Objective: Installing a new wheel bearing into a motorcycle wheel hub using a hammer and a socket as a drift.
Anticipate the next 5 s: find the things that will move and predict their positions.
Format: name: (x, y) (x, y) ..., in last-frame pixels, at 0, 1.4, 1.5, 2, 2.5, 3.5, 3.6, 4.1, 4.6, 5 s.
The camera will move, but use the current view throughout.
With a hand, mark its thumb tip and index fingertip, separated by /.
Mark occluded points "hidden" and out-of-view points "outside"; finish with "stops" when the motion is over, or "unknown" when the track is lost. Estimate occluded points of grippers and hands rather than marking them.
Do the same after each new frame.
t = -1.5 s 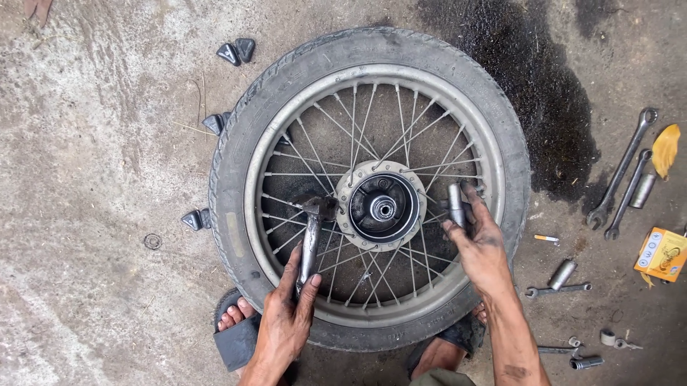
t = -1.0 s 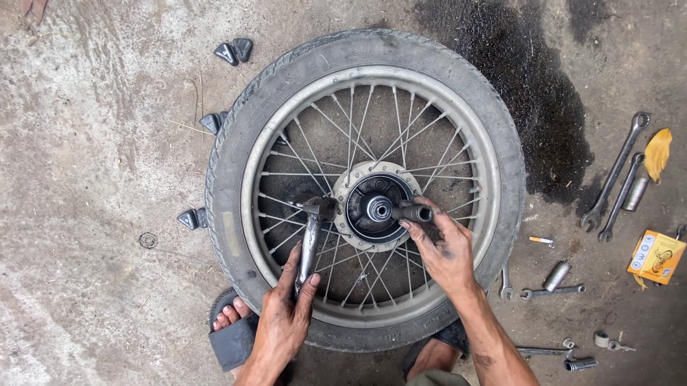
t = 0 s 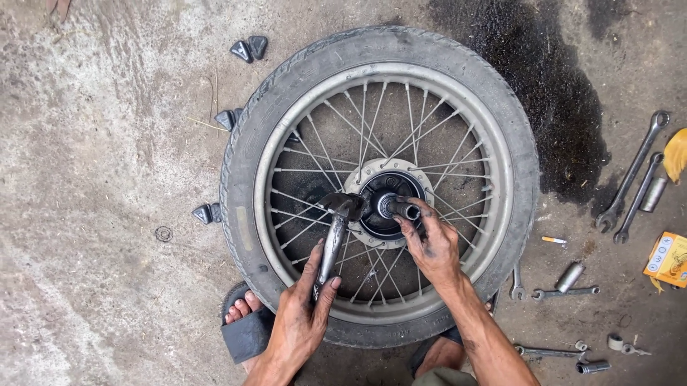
metal claw hammer: (336, 231) (346, 241) (344, 252) (341, 237) (347, 241) (325, 248) (324, 249) (325, 248) (346, 247) (349, 240)
long steel socket: (404, 210) (394, 220) (395, 221) (395, 222) (396, 222) (386, 228) (386, 229) (388, 220) (389, 220) (395, 220)
left hand: (335, 285)/(319, 244) (332, 285)/(328, 248) (332, 293)/(329, 259) (328, 281)/(325, 245) (330, 287)/(328, 249) (324, 297)/(312, 261) (324, 298)/(309, 263) (324, 297)/(309, 261) (337, 296)/(331, 258) (335, 283)/(333, 248)
right hand: (397, 222)/(410, 198) (386, 226)/(385, 196) (385, 224)/(386, 196) (384, 226)/(384, 198) (387, 227)/(384, 199) (381, 234)/(377, 210) (387, 236)/(378, 212) (391, 231)/(388, 207) (382, 226)/(389, 206) (384, 226)/(384, 198)

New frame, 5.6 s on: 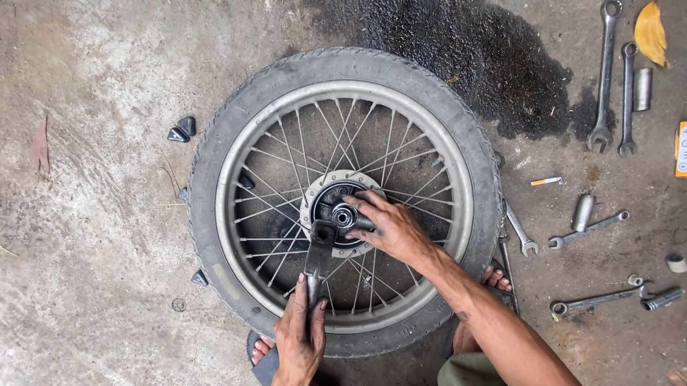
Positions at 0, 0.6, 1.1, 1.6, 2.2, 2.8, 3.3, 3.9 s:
metal claw hammer: (317, 261) (326, 256) (326, 252) (333, 248) (334, 236) (333, 260) (327, 274) (317, 251)
long steel socket: (364, 223) (359, 219) (360, 221) (376, 220) (392, 219) (369, 219) stops
left hand: (322, 306)/(303, 276) (328, 300)/(311, 270) (328, 296)/(310, 265) (331, 294)/(314, 265) (335, 278)/(320, 247) (332, 301)/(314, 273) (325, 303)/(309, 281) (321, 294)/(303, 266)
right hand: (353, 233)/(346, 195) (355, 233)/(353, 202) (357, 232)/(351, 202) (364, 233)/(361, 189) (376, 229)/(379, 194) (359, 228)/(350, 204) stops

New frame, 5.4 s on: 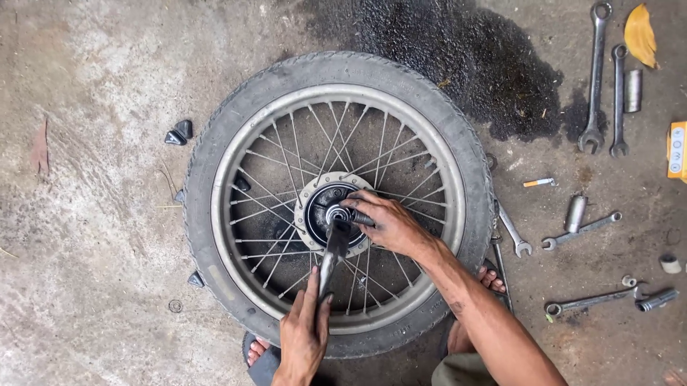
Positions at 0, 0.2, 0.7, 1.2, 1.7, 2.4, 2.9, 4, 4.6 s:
metal claw hammer: (333, 252) (325, 266) (260, 294) (214, 322) (220, 320) (224, 319) (242, 301) (328, 249) (317, 265)
long steel socket: (363, 219) (361, 217) (374, 219) (358, 233) (366, 217) (382, 208) (349, 218) (353, 222) (410, 211)
left hand: (327, 302)/(315, 269) (319, 304)/(307, 277) (284, 326)/(260, 310) (239, 360)/(234, 337) (245, 357)/(234, 335) (250, 354)/(239, 334) (266, 343)/(246, 320) (325, 289)/(311, 260) (321, 311)/(305, 283)
right hand: (361, 227)/(340, 203) (359, 227)/(339, 200) (358, 226)/(360, 212) (356, 235)/(352, 219) (352, 224)/(351, 203) (368, 223)/(369, 194) (348, 229)/(350, 204) (352, 238)/(343, 205) (394, 203)/(399, 174)

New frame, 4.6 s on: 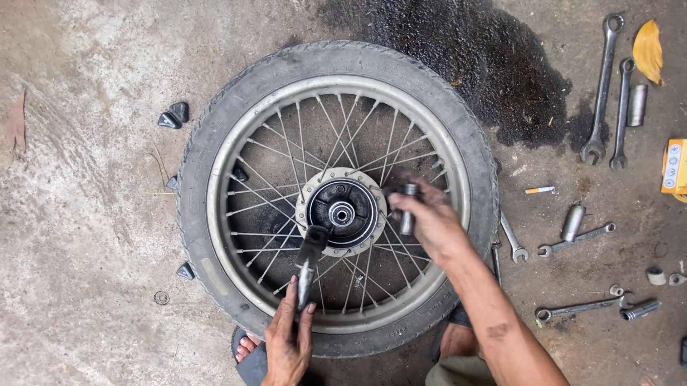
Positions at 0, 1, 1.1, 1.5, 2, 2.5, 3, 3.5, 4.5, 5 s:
metal claw hammer: (308, 263) (245, 287) (247, 284) (256, 282) (300, 261) (317, 255) (318, 249) (290, 257) (319, 257) (323, 238)
long steel socket: (408, 209) (312, 205) (327, 186) (332, 209) (333, 210) (338, 208) (333, 207) (398, 186) (365, 206) (364, 208)
left hand: (311, 310)/(295, 281) (261, 337)/(239, 312) (263, 333)/(240, 308) (271, 327)/(249, 300) (300, 316)/(282, 281) (315, 312)/(296, 276) (317, 301)/(297, 269) (302, 305)/(277, 274) (320, 301)/(300, 274) (319, 286)/(306, 255)
right hand: (393, 200)/(397, 173) (304, 214)/(307, 193) (340, 200)/(343, 177) (340, 223)/(333, 195) (340, 225)/(335, 199) (339, 224)/(337, 200) (334, 220)/(330, 197) (395, 194)/(393, 181) (349, 209)/(343, 196) (349, 211)/(342, 200)

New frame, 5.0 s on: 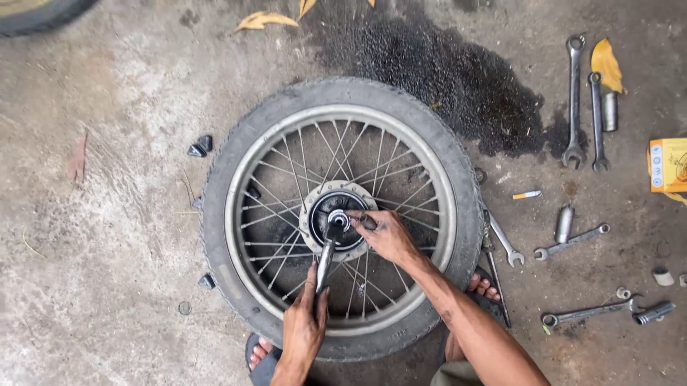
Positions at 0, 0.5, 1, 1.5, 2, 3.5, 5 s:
metal claw hammer: (328, 249) (323, 246) (328, 237) (322, 241) (317, 243) (251, 260) (254, 260)
long steel socket: (367, 222) (411, 200) (401, 199) (389, 204) (387, 205) (359, 228) (361, 225)
round steel wheel bearing: (339, 220) (339, 220) (339, 220) (339, 220) (339, 220) (348, 213) (352, 214)
left hand: (325, 294)/(313, 264) (323, 293)/(307, 262) (326, 275)/(314, 245) (317, 283)/(305, 252) (314, 286)/(301, 257) (268, 302)/(248, 281) (270, 301)/(251, 279)
right hand: (353, 225)/(348, 215) (403, 199)/(404, 190) (398, 201)/(405, 193) (382, 215)/(394, 195) (379, 214)/(394, 193) (357, 230)/(353, 210) (365, 229)/(356, 210)

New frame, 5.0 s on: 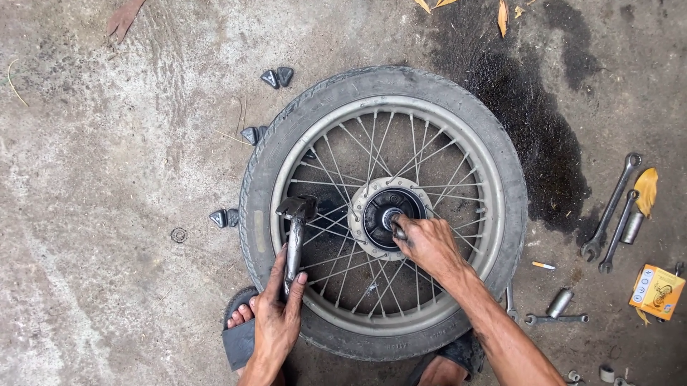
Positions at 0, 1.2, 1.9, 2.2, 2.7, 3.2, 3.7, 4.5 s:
long steel socket: (399, 233) (404, 242) (401, 237) (404, 235) (396, 245) (396, 236) (389, 244) hidden
right hand: (402, 238)/(399, 217) (409, 245)/(399, 215) (410, 244)/(398, 219) (409, 240)/(401, 220) (406, 250)/(403, 221) (399, 241)/(401, 223) (393, 249)/(396, 219) (376, 244)/(381, 220)

